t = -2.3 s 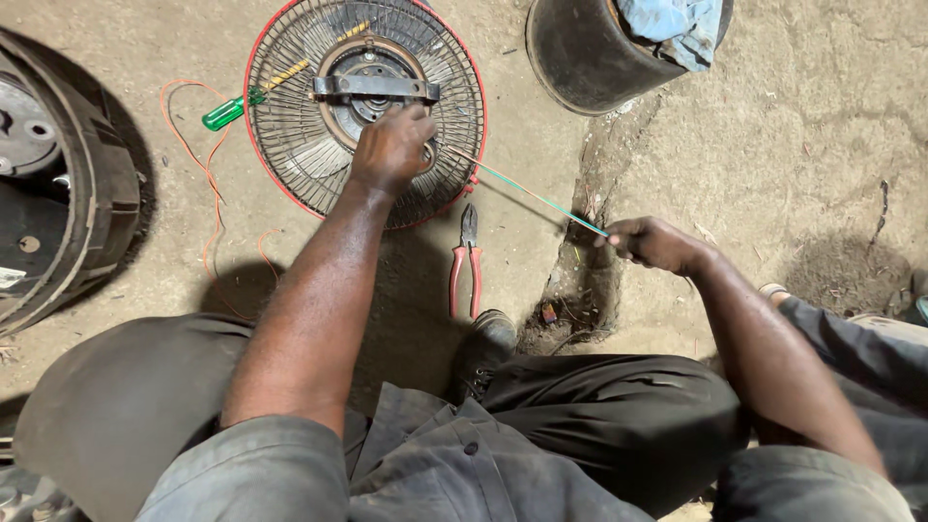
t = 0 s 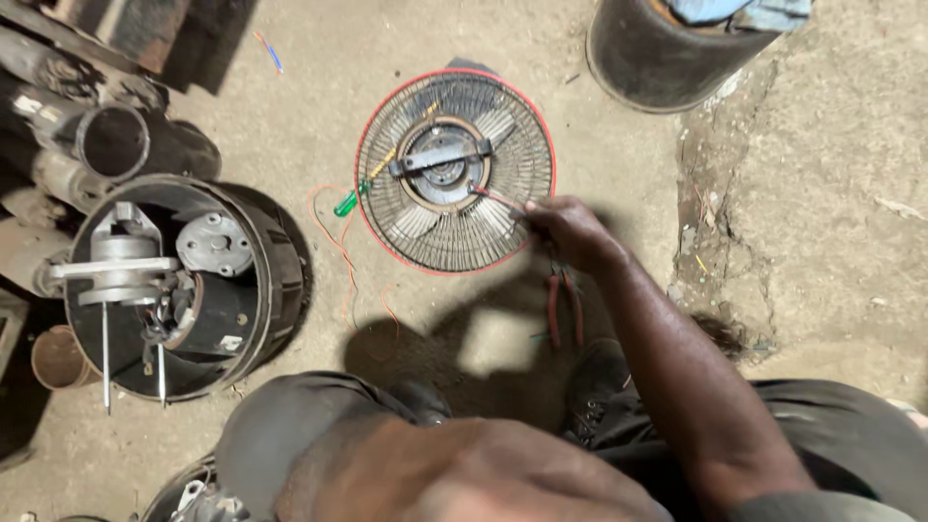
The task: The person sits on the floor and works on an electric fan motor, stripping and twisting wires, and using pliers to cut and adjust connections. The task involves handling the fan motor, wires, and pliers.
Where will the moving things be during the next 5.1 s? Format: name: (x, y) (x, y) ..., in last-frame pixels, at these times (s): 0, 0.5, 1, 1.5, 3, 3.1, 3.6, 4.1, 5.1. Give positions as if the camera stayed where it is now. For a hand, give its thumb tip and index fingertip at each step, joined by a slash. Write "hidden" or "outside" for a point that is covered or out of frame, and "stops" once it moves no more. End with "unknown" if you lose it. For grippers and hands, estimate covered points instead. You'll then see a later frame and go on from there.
roll of black electrical tape: hidden hidden hidden (524, 222) hidden hidden hidden (511, 221) (556, 192)
fan lead wires, green and orange: (505, 202) (507, 196) (509, 198) (505, 201) (495, 184) (500, 183) (492, 182) (488, 182) (532, 192)
left hand: outside outside (506, 232)/(500, 229) (515, 229)/(518, 227) (517, 184)/(523, 210) (525, 190)/(528, 216) (513, 182)/(503, 213) (515, 181)/(508, 205) (520, 160)/(530, 161)
right hand: (527, 206)/(522, 226) (527, 203)/(523, 213) (529, 204)/(523, 202) (536, 207)/(536, 209) (530, 195)/(536, 202) (533, 203)/(541, 205) (521, 205)/(530, 209) (513, 217)/(518, 197) (553, 199)/(548, 204)

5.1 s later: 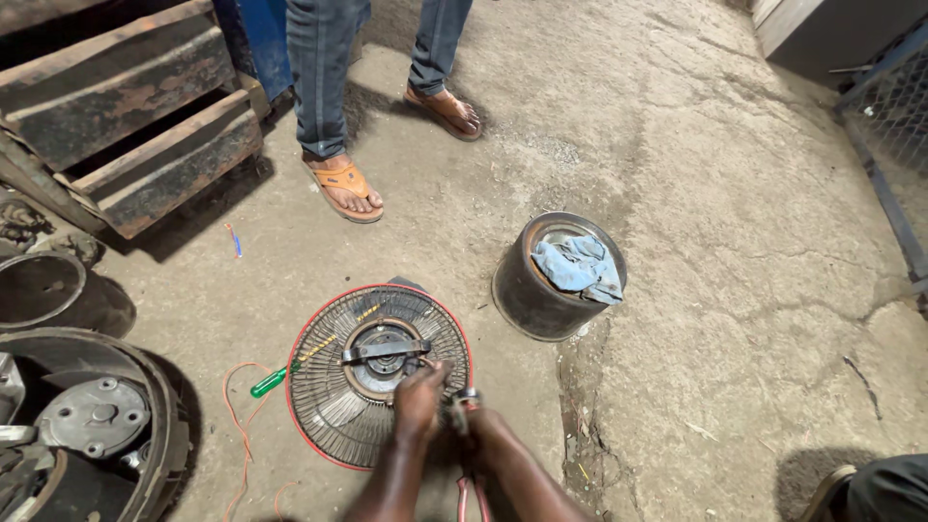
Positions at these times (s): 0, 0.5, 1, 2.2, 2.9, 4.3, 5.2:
roll of black electrical tape: (465, 397) (456, 407) (471, 402) (496, 428) (520, 429) (526, 428) (542, 435)
fan lead wires, green and orange: (447, 394) (439, 365) hidden (501, 442) (480, 366) (500, 368) (505, 375)
left hand: (442, 366)/(449, 367) (451, 362)/(453, 367) (464, 373)/(456, 379) (471, 364)/(479, 361) (494, 369)/(504, 383) (533, 389)/(524, 395) (529, 395)/(529, 393)
right hand: (462, 403)/(458, 408) (470, 400)/(470, 394) (471, 405)/(480, 386) (505, 420)/(499, 419) (520, 413)/(515, 400) (539, 435)/(541, 408) (553, 435)/(550, 421)

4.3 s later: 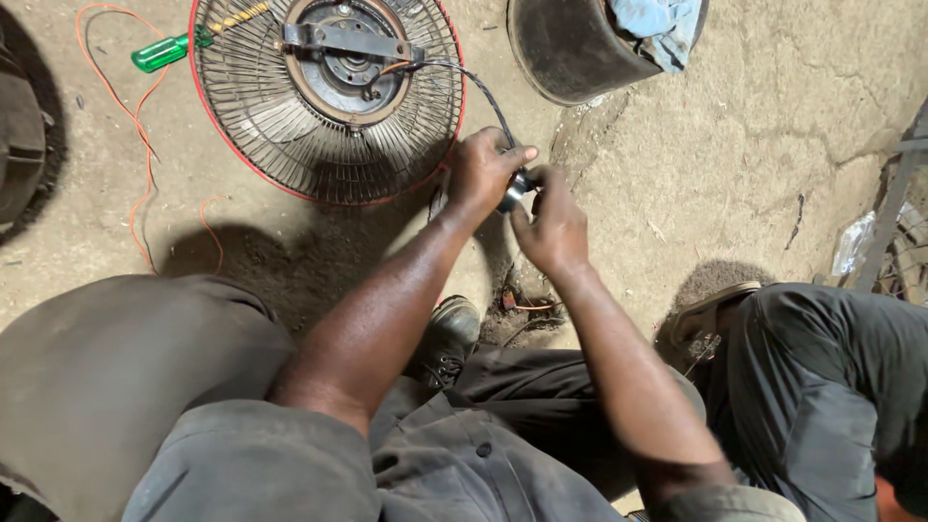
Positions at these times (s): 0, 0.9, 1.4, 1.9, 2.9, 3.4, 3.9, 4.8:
roll of black electrical tape: (512, 193) (522, 203) (498, 210) (508, 199) (513, 178) (531, 207) (507, 186) (489, 189)
fan lead wires, green and orange: (499, 116) (499, 126) (497, 129) (506, 132) (490, 132) (508, 136) (500, 126) (487, 127)
left hand: (533, 151)/(518, 156) (521, 158)/(520, 155) (516, 168)/(504, 167) (525, 174)/(523, 172) (505, 159)/(500, 166) (520, 168)/(520, 171) (509, 159)/(502, 162) (495, 161)/(483, 172)
right hand: (524, 203)/(537, 176) (536, 206)/(536, 190) (518, 211)/(522, 190) (531, 205)/(528, 197) (512, 220)/(518, 205) (515, 203)/(513, 219) (518, 185)/(509, 212) (492, 188)/(496, 177)

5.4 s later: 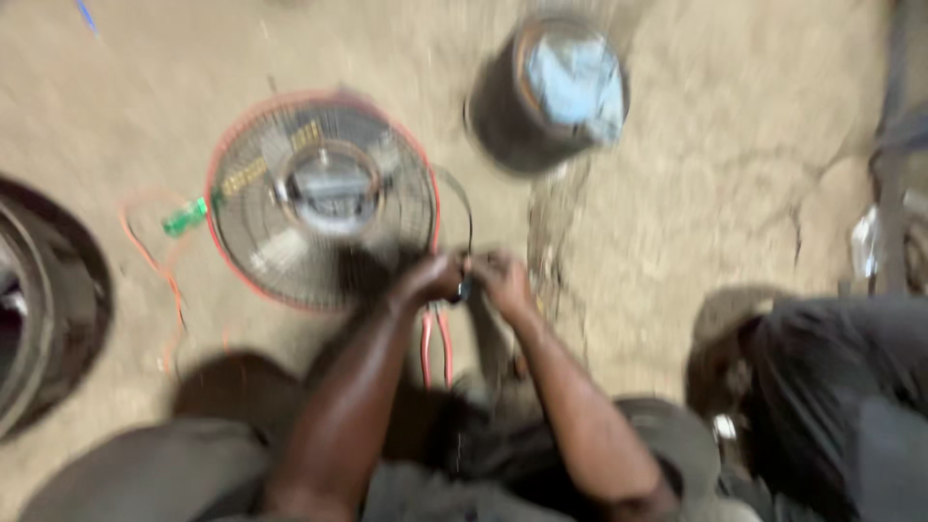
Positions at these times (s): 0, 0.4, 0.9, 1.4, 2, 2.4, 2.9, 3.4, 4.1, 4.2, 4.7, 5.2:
red-handled pliers: (435, 336) (435, 336) (435, 336) (438, 318) (469, 352) (509, 351) (477, 375) (493, 392) (491, 379) (497, 387) (504, 372) (504, 364)
roll of black electrical tape: (460, 287) (463, 323) hidden hidden (380, 352) stops
fan lead wires, green and orange: (468, 225) (465, 241) (477, 243) (459, 200) (459, 204) (507, 294) (507, 294) (494, 294) (501, 293) (511, 301) (493, 304) (490, 312)
left hand: (469, 265)/(475, 269) (464, 301)/(465, 303) (452, 292)/(466, 268) (460, 213)/(458, 207) (445, 233)/(448, 230) (506, 303)/(507, 302) (501, 303)/(501, 302) (483, 301)/(485, 300) (471, 309)/(480, 296) (481, 310)/(498, 293) (482, 312)/(493, 311) (482, 312)/(483, 305)
right hand: (466, 259)/(469, 256) (455, 260)/(455, 262) (469, 256)/(467, 263) (425, 328)/(441, 317) (450, 379)/(446, 363) (481, 401)/(482, 356) (463, 396)/(486, 380) (430, 415)/(440, 407) (456, 417)/(479, 381) (464, 421)/(485, 379) (474, 424)/(504, 382) (476, 424)/(500, 388)

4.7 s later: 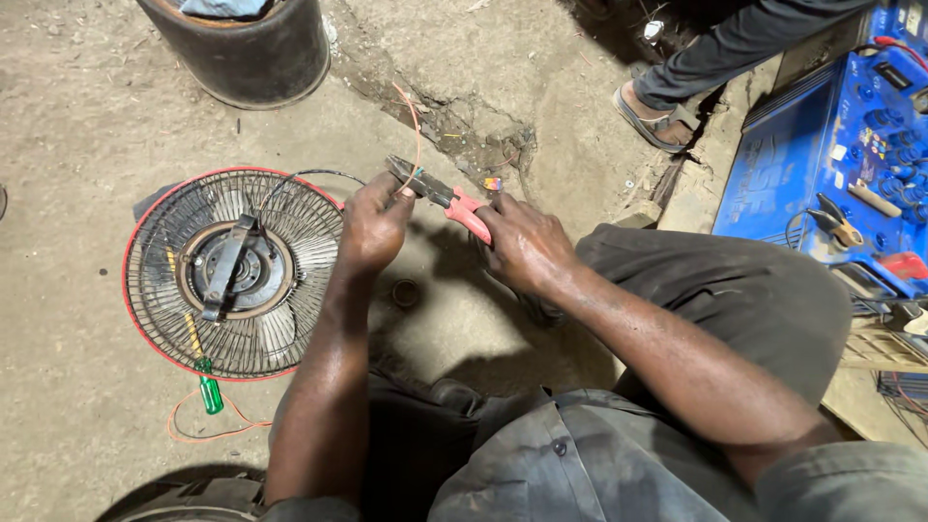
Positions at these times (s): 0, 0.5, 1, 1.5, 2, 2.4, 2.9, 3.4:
red-handled pliers: (455, 204) (450, 201) (454, 207) (478, 152) (458, 191) (458, 193) (458, 189) (472, 260)
fan lead wires, green and orange: (406, 180) (410, 187) (380, 169) (436, 215) (403, 182) (373, 184) (366, 174) (421, 185)
left hand: (409, 193)/(414, 184) (407, 194)/(403, 190) (401, 186)/(408, 197) (449, 230)/(443, 208) (412, 185)/(420, 174) (422, 191)/(422, 182) (422, 189)/(425, 193) (292, 182)/(306, 189)
right hand: (494, 250)/(476, 208) (494, 248)/(479, 213) (476, 242)/(449, 239) (461, 204)/(465, 203) (473, 243)/(463, 206) (497, 228)/(476, 198) (500, 238)/(479, 228) (476, 284)/(476, 284)

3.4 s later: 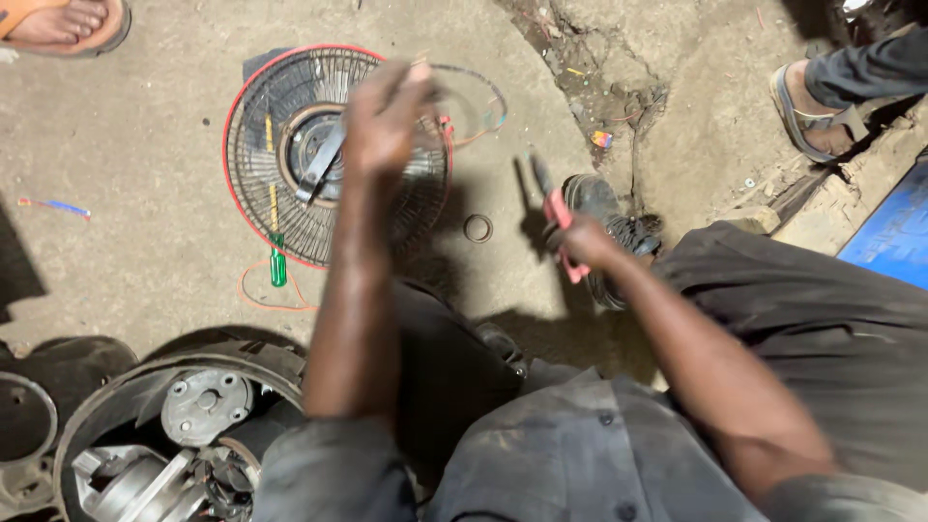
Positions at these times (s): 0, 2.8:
electric fan with red-rimmed wire guard: (326, 155) (739, 237)
right hand: (550, 240)/(549, 240) (706, 294)/(691, 275)

